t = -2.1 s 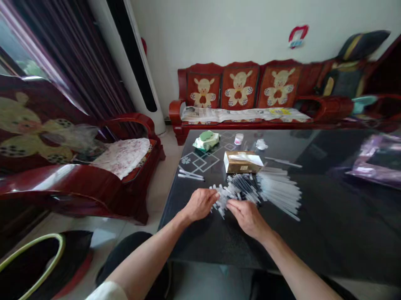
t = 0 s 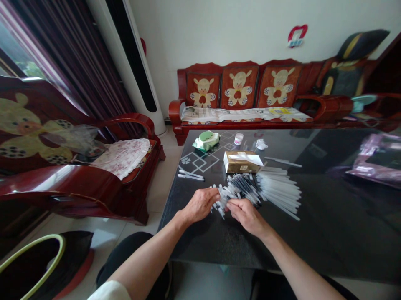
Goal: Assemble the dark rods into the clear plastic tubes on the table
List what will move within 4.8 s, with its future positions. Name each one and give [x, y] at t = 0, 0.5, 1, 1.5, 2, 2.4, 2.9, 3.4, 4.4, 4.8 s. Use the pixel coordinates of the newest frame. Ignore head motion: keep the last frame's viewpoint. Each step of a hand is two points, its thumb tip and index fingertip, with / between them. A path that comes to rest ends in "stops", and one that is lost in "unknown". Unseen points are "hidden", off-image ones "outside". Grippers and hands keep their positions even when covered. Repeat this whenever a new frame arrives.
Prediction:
clear plastic pen tube: [223, 199] [202, 183] hidden hidden hidden hidden hidden hidden hidden hidden
clear plastic pen tube: hidden hidden hidden [274, 182] [260, 183] [243, 195] [249, 192] [249, 192] [222, 194] [208, 187]
thin dark rod: hidden hidden hidden hidden hidden hidden [245, 190] [246, 190] [232, 201] [226, 202]
left hand: [221, 196]/[217, 205] [207, 183]/[207, 191] [214, 190]/[212, 200] [215, 192]/[213, 202] [216, 194]/[215, 200] [215, 202]/[217, 201] [210, 201]/[216, 197] [196, 186]/[198, 178] [211, 189]/[214, 179] [212, 185]/[216, 190]
right hand: [227, 204]/[228, 216] [244, 194]/[241, 193] [280, 183]/[278, 181] [279, 185]/[275, 182] [260, 184]/[256, 179] [243, 194]/[240, 194] [250, 192]/[247, 190] [251, 192]/[248, 191] [233, 199]/[230, 209] [229, 201]/[225, 211]

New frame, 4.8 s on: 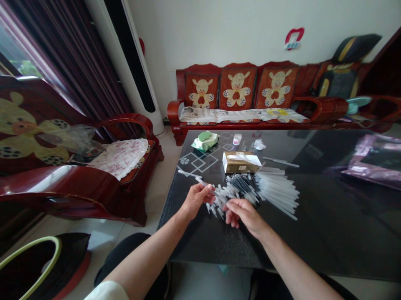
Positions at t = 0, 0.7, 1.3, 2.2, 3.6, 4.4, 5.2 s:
thin dark rod: [225, 203] [224, 203] [224, 202] [223, 202] [223, 202] [245, 193] [226, 201]
right hand: [228, 201]/[224, 211] [227, 204]/[226, 212] [227, 204]/[226, 211] [227, 204]/[226, 211] [226, 206]/[227, 209] [248, 192]/[249, 195] [228, 205]/[229, 213]

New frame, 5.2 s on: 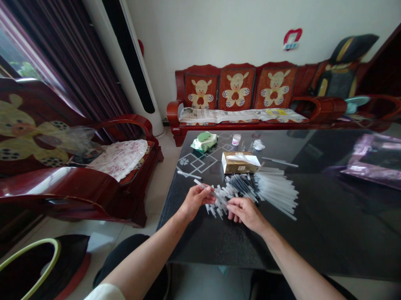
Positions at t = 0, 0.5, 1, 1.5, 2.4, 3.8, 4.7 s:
clear plastic pen tube: [207, 189] [197, 181] [218, 197] [220, 201] stops
thin dark rod: [224, 202] [243, 195] [224, 201] hidden hidden hidden hidden
left hand: [212, 187]/[214, 191] [196, 176]/[197, 178] [223, 200]/[224, 202] [218, 197]/[220, 194] [217, 196]/[216, 204] [217, 196]/[221, 194] [218, 196]/[212, 206]
right hand: [227, 205]/[228, 213] [247, 198]/[247, 203] [225, 205]/[223, 215] [226, 204]/[220, 213] [225, 205]/[229, 218] [228, 203]/[230, 217] [229, 206]/[233, 215]

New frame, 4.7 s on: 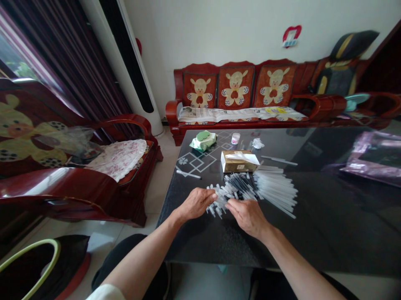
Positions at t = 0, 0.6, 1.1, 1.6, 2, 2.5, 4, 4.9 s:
clear plastic pen tube: [221, 198] [221, 202] [188, 176] [190, 174] [190, 174] [190, 174] [189, 175] [185, 188]
clear plastic pen tube: hidden hidden hidden hidden hidden [274, 185] [256, 188] [243, 192]
assembled clear pen: [189, 174] [189, 174] [189, 174] [189, 174] [189, 174] [189, 174] [186, 174] [182, 189]
left hand: [217, 196]/[211, 205] [217, 199]/[217, 202] [194, 175]/[195, 185] [211, 191]/[209, 196] [211, 193]/[211, 198] [212, 194]/[212, 196] [199, 187]/[203, 180] [206, 187]/[206, 188]
right hand: [228, 206]/[232, 214] [226, 204]/[229, 220] [244, 195]/[244, 205] [279, 182]/[276, 180] [277, 185]/[273, 183] [277, 187]/[274, 185] [255, 187]/[253, 184] [244, 192]/[241, 194]

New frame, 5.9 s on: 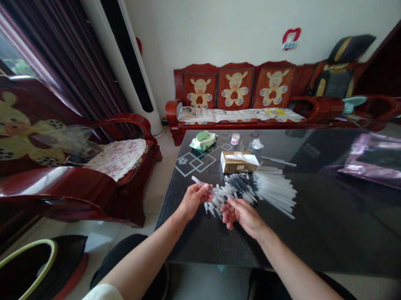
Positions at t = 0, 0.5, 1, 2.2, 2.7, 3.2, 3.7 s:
left hand: [209, 184]/[213, 189] [209, 185]/[212, 190] [209, 184]/[213, 190] [209, 185]/[213, 190] [209, 184]/[212, 190] [206, 182]/[209, 187] [204, 181]/[206, 185]
right hand: [229, 197]/[223, 211] [226, 202]/[223, 213] [227, 199]/[222, 212] [223, 205]/[225, 210] [225, 203]/[223, 210] [224, 206]/[224, 211] [232, 199]/[234, 202]

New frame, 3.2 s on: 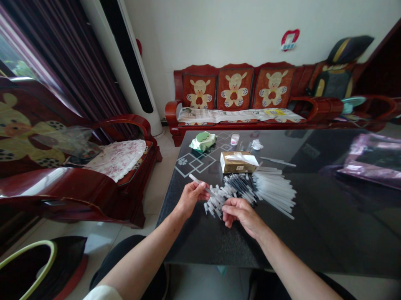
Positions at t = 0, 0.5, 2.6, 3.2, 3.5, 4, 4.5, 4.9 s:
clear plastic pen tube: [201, 184] [197, 183] [195, 182] [209, 190] [216, 195] [219, 202] stops
thin dark rod: [221, 203] [230, 199] hidden [228, 198] [224, 203] hidden hidden hidden
left hand: [205, 183]/[208, 188] [204, 181]/[205, 186] [200, 180]/[199, 181] [215, 193]/[214, 191] [214, 192]/[215, 189] [219, 199]/[220, 202] [216, 196]/[211, 205] [218, 198]/[216, 205]
right hand: [223, 207]/[224, 212] [232, 200]/[234, 203] unknown

